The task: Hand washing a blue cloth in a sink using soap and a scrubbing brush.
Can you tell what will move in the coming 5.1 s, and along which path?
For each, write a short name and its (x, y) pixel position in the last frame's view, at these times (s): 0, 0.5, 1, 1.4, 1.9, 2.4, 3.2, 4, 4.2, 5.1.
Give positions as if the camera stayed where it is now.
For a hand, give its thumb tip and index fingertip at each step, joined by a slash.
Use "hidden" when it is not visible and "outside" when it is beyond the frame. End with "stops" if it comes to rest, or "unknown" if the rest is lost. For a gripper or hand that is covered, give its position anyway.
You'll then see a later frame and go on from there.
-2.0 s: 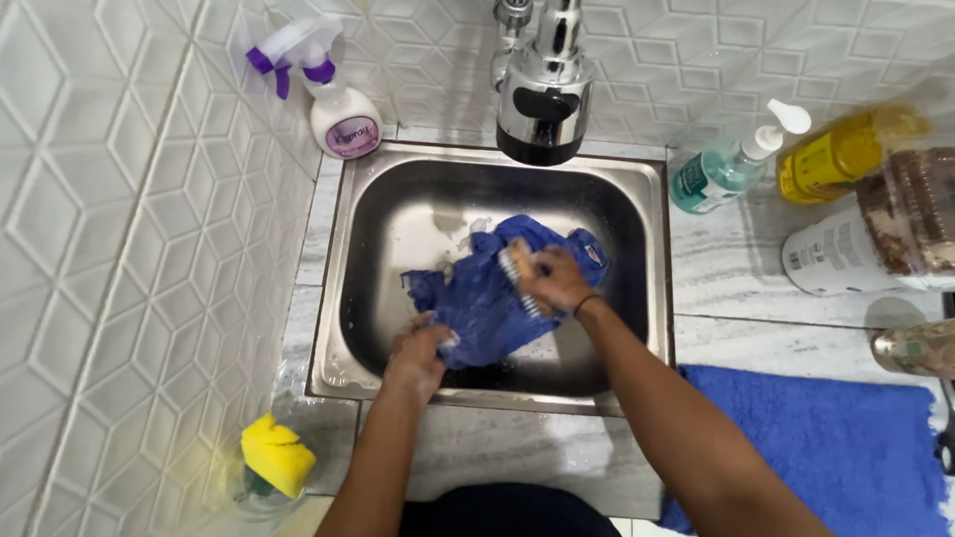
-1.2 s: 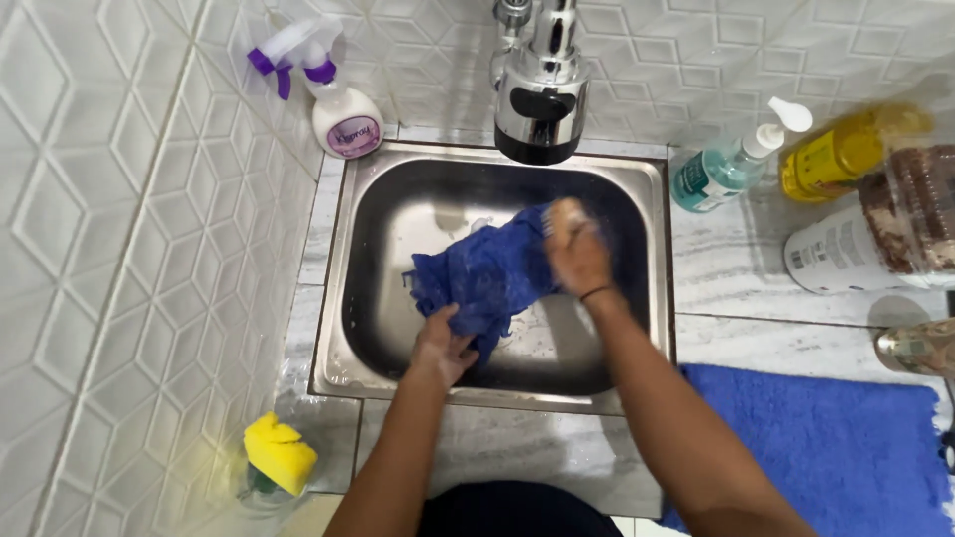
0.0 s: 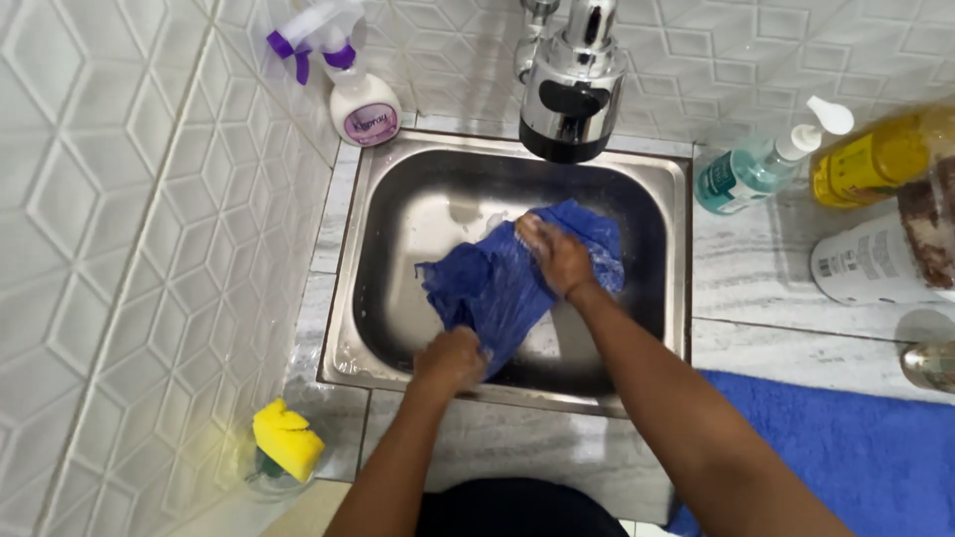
wet blue cloth: (510, 283) (514, 282) (535, 273) (511, 292) (516, 290) (513, 297) (520, 299) (508, 273) (502, 279) (516, 268)
wooden scrubbing brush: (537, 245) (561, 261) (477, 284) (500, 249) (553, 253) (530, 268) (555, 258) (585, 251) (527, 240) (492, 293)
left hand: (487, 354)/(471, 349) (440, 273)/(435, 283) (441, 284)/(450, 282) (423, 279)/(449, 273) (438, 289)/(455, 285) (440, 310)/(440, 307) (454, 311)/(458, 312) (443, 316)/(402, 306) (464, 311)/(458, 314) (446, 303)/(444, 322)
right hand: (535, 239)/(534, 222) (552, 274)/(569, 247) (476, 293)/(472, 267) (498, 246)/(500, 225) (548, 255)/(545, 236) (531, 271)/(528, 261) (551, 275)/(564, 246) (586, 275)/(600, 253) (522, 242)/(516, 224) (489, 309)/(475, 291)

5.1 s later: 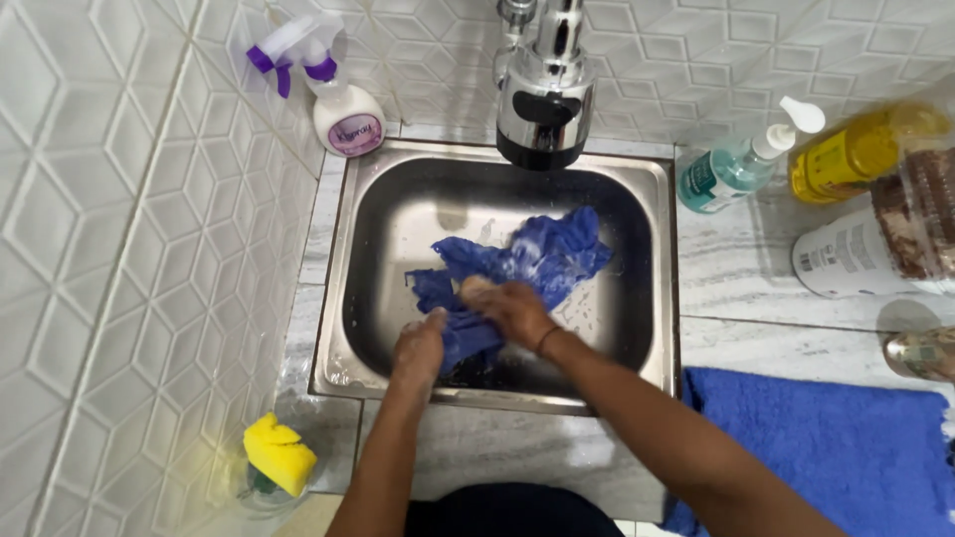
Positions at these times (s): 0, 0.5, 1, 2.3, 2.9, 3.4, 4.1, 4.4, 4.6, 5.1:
wet blue cloth: (507, 272) (496, 287) (502, 288) (511, 292) (501, 280) (502, 287) (513, 295) (498, 291) (503, 300) (501, 301)
wooden scrubbing brush: (483, 297) (570, 237) (600, 253) (589, 258) (536, 254) (532, 270) (549, 258) (551, 258) (506, 256) (534, 260)
left hand: (437, 309)/(437, 327) (441, 309)/(441, 299) (483, 271)/(483, 270) (476, 330)/(461, 327) (449, 327)/(441, 324) (466, 335)/(459, 335) (493, 290)/(486, 293) (449, 280)/(433, 274) (449, 285)/(448, 284) (430, 288)/(436, 283)
right hand: (481, 313)/(467, 295) (558, 236)/(564, 225) (587, 256)/(601, 253) (573, 249)/(602, 238) (536, 266)/(530, 241) (530, 279)/(519, 263) (544, 277)/(562, 241) (543, 274)/(562, 238) (511, 254)/(519, 242) (534, 266)/(537, 251)

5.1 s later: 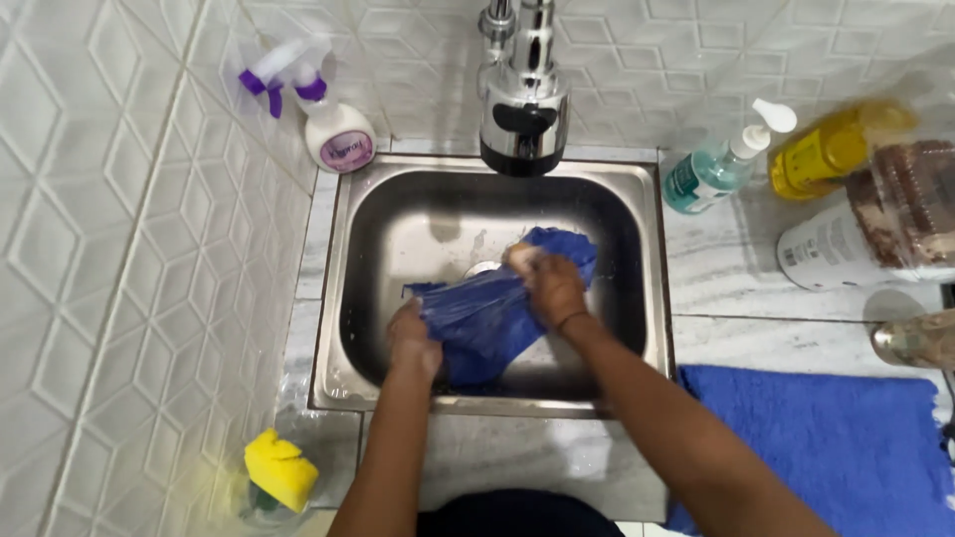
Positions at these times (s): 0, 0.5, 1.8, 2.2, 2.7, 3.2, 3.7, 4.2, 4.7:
wet blue cloth: (495, 310) (489, 314) (490, 292) (488, 289) (483, 300) (488, 296) (488, 302) (497, 291) (500, 300)
wooden scrubbing brush: (527, 268) (510, 295) (576, 257) (526, 282) (530, 252) (521, 257) (497, 284) (550, 286) (575, 246)
left hand: (424, 300)/(431, 295) (416, 316)/(429, 314) (454, 324)/(433, 326) (450, 282)/(446, 280) (451, 339)/(433, 339) (443, 333)/(452, 333) (461, 349)/(464, 339) (477, 308)/(452, 282) (467, 334)/(467, 334)
right hand: (526, 274)/(529, 259) (507, 295)/(497, 294) (559, 264)/(571, 249) (513, 289)/(522, 278) (516, 249)/(535, 237) (511, 256)/(505, 249) (496, 281)/(484, 272) (536, 296)/(551, 268) (557, 251)/(584, 233)

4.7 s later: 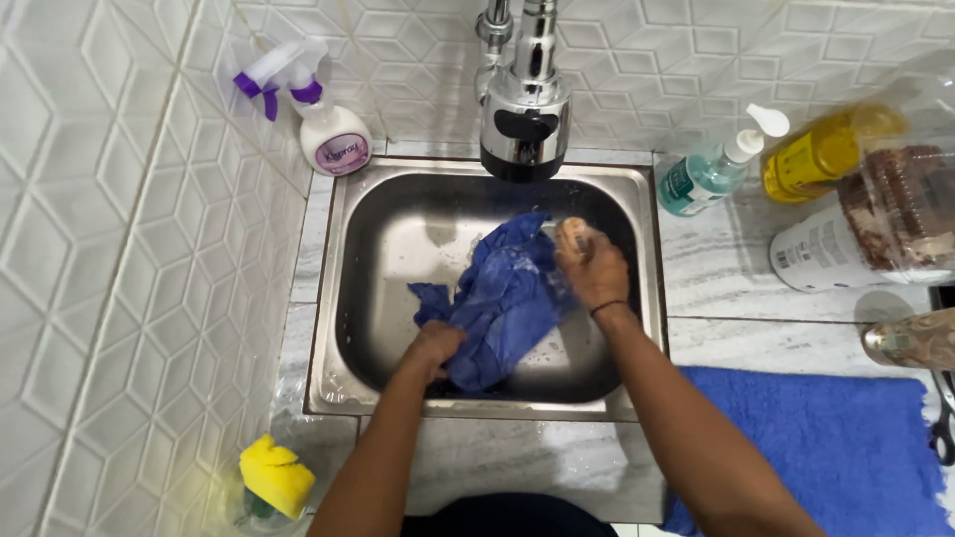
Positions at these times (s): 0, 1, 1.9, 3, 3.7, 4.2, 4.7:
wet blue cloth: (500, 301) (500, 299) (488, 301) (471, 316) (479, 281) (493, 298) (507, 304)
wooden scrubbing brush: (575, 248) (556, 272) (562, 245) (521, 290) (607, 232) (550, 282) (554, 264)
left hand: (466, 335)/(466, 336) (472, 308)/(467, 293) (441, 331)/(451, 329) (386, 324)/(398, 316) (388, 290)/(415, 285) (427, 308)/(411, 303) (477, 330)/(457, 339)
right hand: (556, 253)/(583, 234) (545, 252)/(565, 264) (546, 248)/(574, 235) (509, 280)/(511, 282) (592, 234)/(612, 223) (538, 281)/(541, 268) (552, 245)/(548, 255)

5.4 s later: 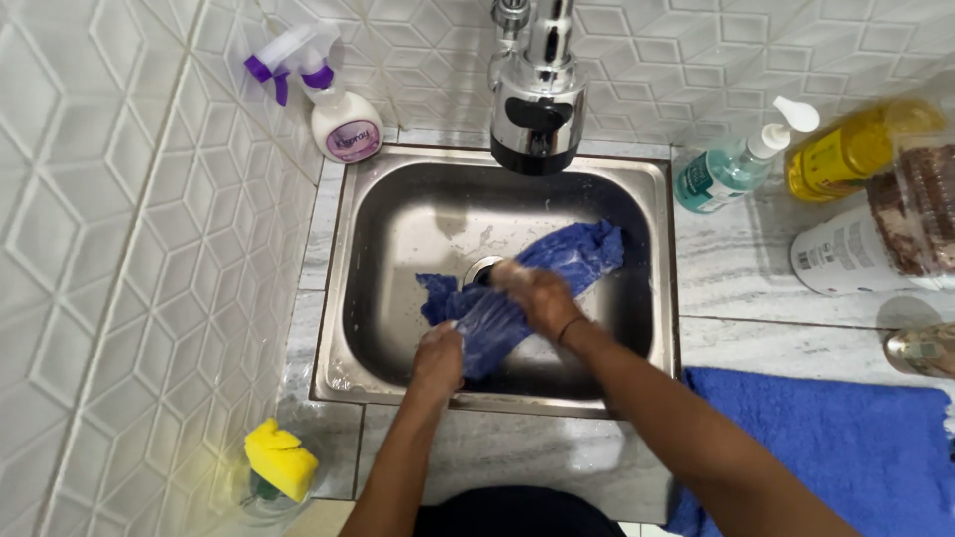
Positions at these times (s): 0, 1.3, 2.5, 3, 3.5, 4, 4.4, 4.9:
wet blue cloth: (515, 298) (503, 306) (500, 281) (493, 315) (489, 315) (494, 312) (484, 313) (505, 300)
wooden scrubbing brush: (512, 282) (554, 260) (597, 295) (557, 320) (539, 307) (565, 248) (513, 295) (479, 309)
left hand: (454, 331)/(467, 327) (426, 336)/(431, 319) (451, 276)/(451, 249) (494, 373)/(479, 330) (453, 330)/(447, 329) (441, 319)/(442, 315) (417, 307)/(432, 303) (418, 317)/(434, 309)
right hand: (503, 280)/(493, 267) (556, 263)/(538, 250) (599, 302)/(572, 267) (541, 316)/(546, 303) (528, 327)/(525, 287) (553, 258)/(574, 246) (502, 284)/(493, 295) (472, 318)/(459, 306)

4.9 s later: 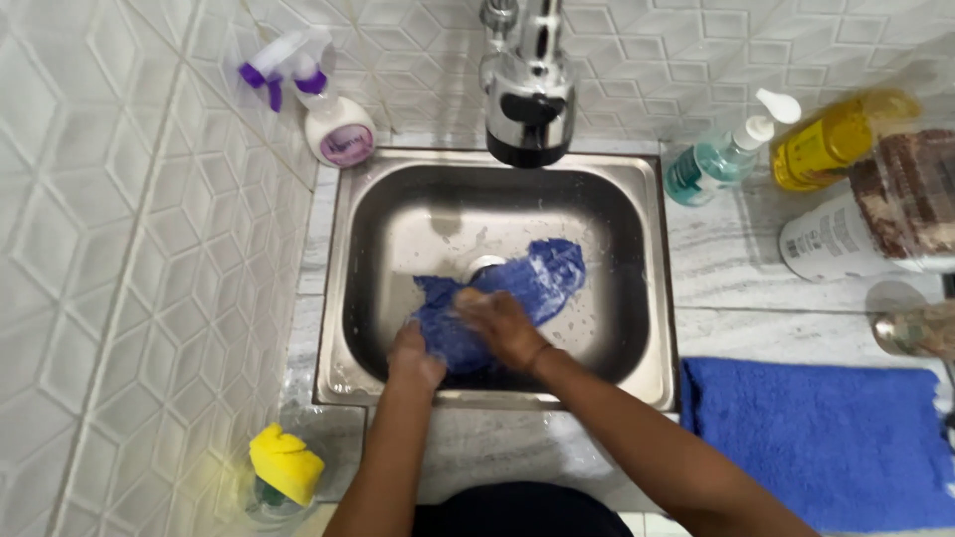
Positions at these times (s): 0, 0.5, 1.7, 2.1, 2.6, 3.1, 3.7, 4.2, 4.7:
wet blue cloth: (501, 298) (511, 297) (507, 299) (504, 261) (504, 288) (522, 271) (516, 273) (516, 270) (514, 282)
wooden scrubbing brush: (476, 307) (457, 324) (577, 272) (623, 207) (558, 262) (466, 306) (501, 300) (490, 301) (598, 270)
left hand: (416, 318)/(432, 309) (430, 322)/(444, 312) (529, 260)/(540, 247) (459, 238)/(490, 212) (486, 333)/(463, 319) (454, 319)/(447, 323) (453, 327)/(447, 330) (447, 320)/(443, 322) (490, 298)/(492, 280)
right hand: (469, 316)/(456, 304) (460, 324)/(448, 307) (593, 253)/(556, 242) (673, 187)/(612, 144) (555, 249)/(561, 247) (466, 311)/(462, 289) (496, 304)/(484, 299) (489, 313)/(479, 306) (589, 268)/(589, 253)

